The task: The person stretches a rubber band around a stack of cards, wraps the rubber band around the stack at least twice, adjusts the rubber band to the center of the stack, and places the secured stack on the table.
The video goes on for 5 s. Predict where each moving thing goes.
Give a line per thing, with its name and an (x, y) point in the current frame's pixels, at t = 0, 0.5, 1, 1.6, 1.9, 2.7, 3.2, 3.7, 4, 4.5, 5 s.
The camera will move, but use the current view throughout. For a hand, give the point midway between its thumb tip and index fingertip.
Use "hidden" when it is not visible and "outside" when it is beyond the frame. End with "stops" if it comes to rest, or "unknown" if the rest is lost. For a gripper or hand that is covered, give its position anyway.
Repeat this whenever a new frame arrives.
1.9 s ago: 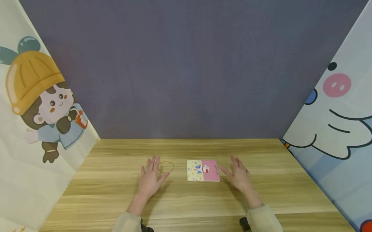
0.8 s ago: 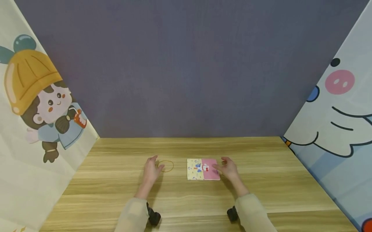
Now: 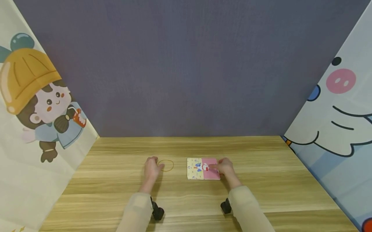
yellow rubber band: (166, 166) (166, 166) (166, 165) (168, 166) (169, 166) (164, 175) (164, 175) (164, 176) (164, 175) (169, 175) (172, 174)
yellow and pink card stack: (203, 169) (203, 169) (203, 169) (203, 169) (203, 169) (200, 180) stops
left hand: (161, 163) (162, 164) (162, 165) (163, 166) (162, 166) (158, 173) (160, 171) (161, 173) (163, 171) (167, 169) (172, 167)
right hand: (217, 166) (217, 167) (216, 170) (217, 171) (217, 171) (215, 184) (215, 183) stops

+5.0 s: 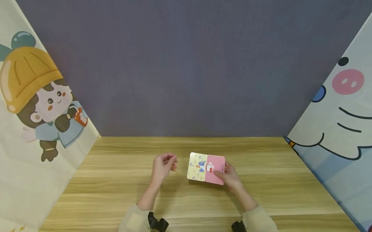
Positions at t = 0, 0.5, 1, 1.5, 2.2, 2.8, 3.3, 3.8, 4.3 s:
yellow rubber band: (179, 164) (185, 162) (186, 163) (187, 161) (189, 157) (193, 150) (196, 155) (197, 153) (200, 155)
yellow and pink card stack: (206, 168) (204, 170) (204, 173) (204, 171) (205, 166) (209, 161) stops
left hand: (178, 158) (182, 152) (183, 152) (185, 155) (188, 159) (188, 160) (186, 161) (187, 165) (190, 167)

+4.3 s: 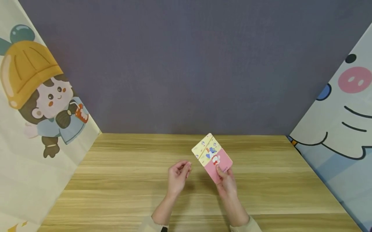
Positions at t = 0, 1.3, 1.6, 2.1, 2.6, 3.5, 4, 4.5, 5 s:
yellow rubber band: (202, 153) (204, 155) (204, 155) (202, 155) (202, 155) (200, 155) (203, 157) (205, 160) (205, 160)
left hand: (192, 165) (193, 174) (190, 175) (188, 168) (187, 166) (185, 170) (189, 174) stops
right hand: (222, 164) (226, 164) (225, 164) (224, 166) (223, 167) (222, 168) (222, 171) stops

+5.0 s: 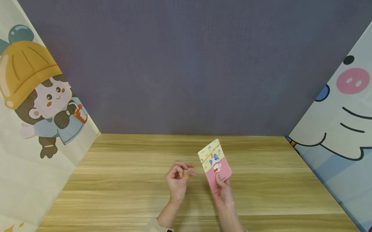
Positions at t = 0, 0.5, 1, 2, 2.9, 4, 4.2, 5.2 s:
yellow rubber band: (204, 160) (202, 160) (201, 161) (198, 165) (193, 176) (193, 171) (193, 171) (191, 174)
yellow and pink card stack: (215, 164) (213, 166) (212, 165) (211, 170) (207, 178) (206, 173) (206, 172) (203, 176)
left hand: (189, 176) (192, 167) (194, 174) (193, 166) (199, 169) (194, 166) (194, 165) (193, 168)

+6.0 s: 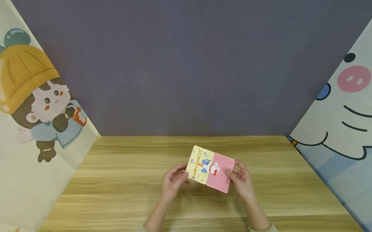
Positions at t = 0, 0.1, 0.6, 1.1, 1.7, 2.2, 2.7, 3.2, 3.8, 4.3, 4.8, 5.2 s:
yellow rubber band: (197, 164) (198, 162) (198, 162) (197, 163) (194, 167) (190, 174) (189, 177) (187, 183) (189, 176) (193, 171) stops
yellow and pink card stack: (210, 169) (211, 168) (210, 168) (208, 169) (206, 172) (202, 178) (201, 179) (197, 183) (200, 177) (203, 172) stops
left hand: (190, 171) (189, 173) (194, 179) (198, 181) (189, 170) (189, 160) (190, 162) (194, 168) (191, 165) (191, 178) (193, 188) (194, 187)
right hand: (228, 168) (229, 167) (230, 169) (227, 169) (225, 171) (220, 175) (218, 175) (214, 177) (217, 172) (220, 168) stops

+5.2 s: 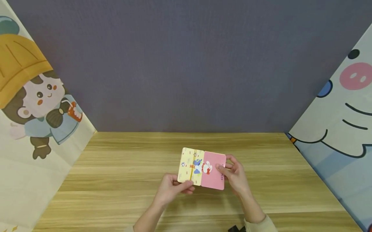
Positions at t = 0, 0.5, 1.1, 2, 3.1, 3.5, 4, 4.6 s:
yellow rubber band: (193, 167) (193, 166) (193, 169) (190, 173) (188, 179) (191, 175) (193, 171) (194, 169)
yellow and pink card stack: (202, 169) (201, 168) (202, 170) (199, 174) (196, 178) (198, 174) (200, 171) (201, 169)
left hand: (194, 185) (198, 184) (193, 175) (191, 157) (197, 162) (194, 158) (190, 165) (193, 182)
right hand: (220, 164) (219, 164) (220, 166) (217, 168) (212, 170) (216, 168) (218, 165) (218, 164)

